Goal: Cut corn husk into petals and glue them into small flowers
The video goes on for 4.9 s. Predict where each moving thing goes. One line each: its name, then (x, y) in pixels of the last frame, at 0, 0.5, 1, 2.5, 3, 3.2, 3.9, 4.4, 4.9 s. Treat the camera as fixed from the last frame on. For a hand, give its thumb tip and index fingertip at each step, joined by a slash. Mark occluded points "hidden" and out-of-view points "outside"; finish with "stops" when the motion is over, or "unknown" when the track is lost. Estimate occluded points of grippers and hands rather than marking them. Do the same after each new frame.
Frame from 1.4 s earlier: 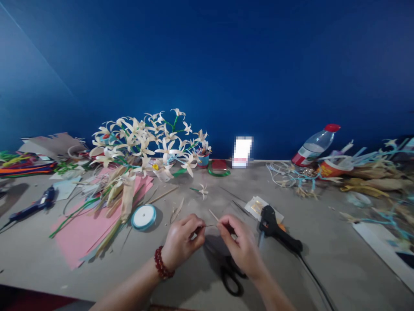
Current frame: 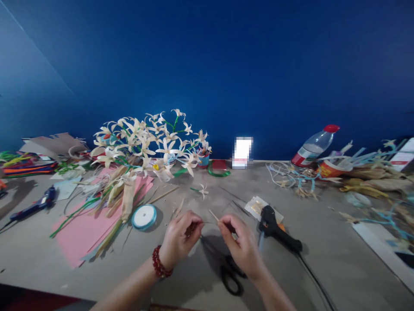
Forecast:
small corn husk flower: (209, 223) (202, 231) (208, 232) (211, 234) (211, 233) (210, 229) (198, 227) stops
thin corn husk petal: hidden hidden hidden hidden hidden hidden (221, 198) (221, 209) (201, 227)
left hand: (201, 225)/(203, 227) (202, 220)/(202, 225) (207, 228)/(205, 219) (211, 235)/(212, 242) (212, 232)/(211, 239) (211, 228)/(208, 235) (201, 214)/(202, 221) (199, 215)/(201, 218) (200, 216)/(198, 216)
right hand: (221, 223)/(220, 229) (204, 236)/(204, 239) (212, 234)/(210, 228) (214, 234)/(215, 238) (216, 231)/(214, 236) (216, 226)/(213, 230) (220, 207)/(218, 201) (223, 211)/(221, 212) (203, 225)/(202, 230)

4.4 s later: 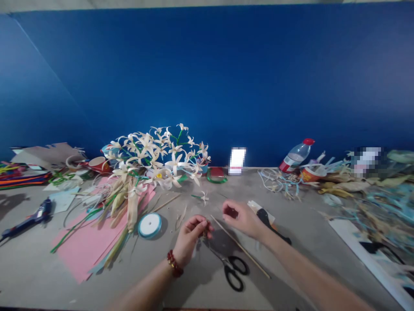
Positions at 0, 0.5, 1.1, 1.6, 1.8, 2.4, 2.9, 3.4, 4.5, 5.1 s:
small corn husk flower: (205, 233) (204, 234) (209, 234) (209, 235) (209, 234) (209, 235) (210, 234) (209, 233) (212, 242) (213, 244)
thin corn husk petal: (223, 214) (208, 232) hidden hidden hidden hidden hidden hidden hidden hidden
left hand: (206, 221)/(207, 224) (206, 222)/(204, 221) (209, 225)/(207, 227) (210, 228)/(208, 228) (209, 228)/(209, 228) (210, 226)/(208, 226) (210, 226)/(208, 227) (210, 228)/(208, 229) (213, 234)/(211, 235) (216, 238)/(213, 240)
right hand: (225, 216)/(223, 217) (209, 230)/(208, 234) (211, 231)/(211, 236) (213, 231)/(213, 238) (213, 231)/(214, 238) (212, 231)/(213, 238) (213, 230)/(213, 238) (212, 232)/(211, 238) (216, 233)/(212, 227) (217, 236)/(217, 237)

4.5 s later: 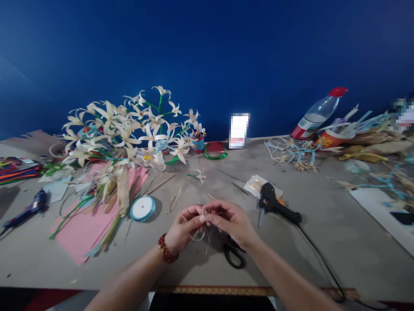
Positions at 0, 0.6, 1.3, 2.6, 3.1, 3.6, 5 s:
small corn husk flower: (204, 225) (205, 227) (208, 216) (212, 214) (207, 210) (207, 209) (201, 211)
left hand: (205, 217)/(204, 217) (209, 220)/(207, 222) (209, 216)/(208, 218) (210, 218)/(210, 224) (206, 210)/(207, 213) (207, 210)/(206, 214) (203, 206)/(203, 210)
right hand: (207, 216)/(205, 208) (208, 219)/(210, 219) (208, 211)/(211, 214) (215, 202)/(218, 204) (207, 206)/(210, 210) (207, 207)/(211, 211) (283, 209)/(277, 199)

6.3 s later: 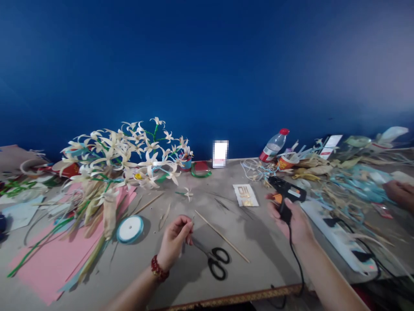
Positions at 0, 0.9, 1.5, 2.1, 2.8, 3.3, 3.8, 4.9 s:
black hot glue gun: (286, 194) (215, 236) (213, 236) (213, 237) (213, 238) (248, 214) (262, 210) (255, 210)
small corn husk flower: (191, 225) (193, 225) (193, 225) (192, 225) (191, 226) (190, 228) (194, 234) (199, 230)
left hand: (192, 222)/(191, 226) (193, 222)/(191, 227) (193, 223)/(191, 227) (192, 222)/(191, 227) (193, 222)/(191, 227) (192, 223)/(190, 228) (193, 229)/(192, 234) (196, 233)/(195, 236)
right hand: (285, 197)/(274, 196) (214, 243)/(213, 237) (213, 242)/(213, 239) (213, 243)/(212, 240) (213, 243)/(212, 239) (249, 220)/(250, 212) (262, 213)/(262, 206) (203, 227)/(199, 227)

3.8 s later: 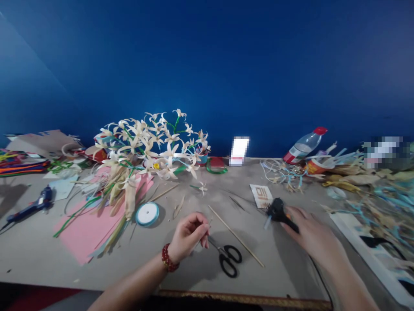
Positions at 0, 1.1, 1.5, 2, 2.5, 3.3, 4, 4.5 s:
right hand: (282, 218)/(282, 209) (218, 223)/(214, 222) (218, 222)/(215, 222) (217, 222)/(214, 222) (217, 224)/(214, 225) (219, 220)/(215, 222) stops

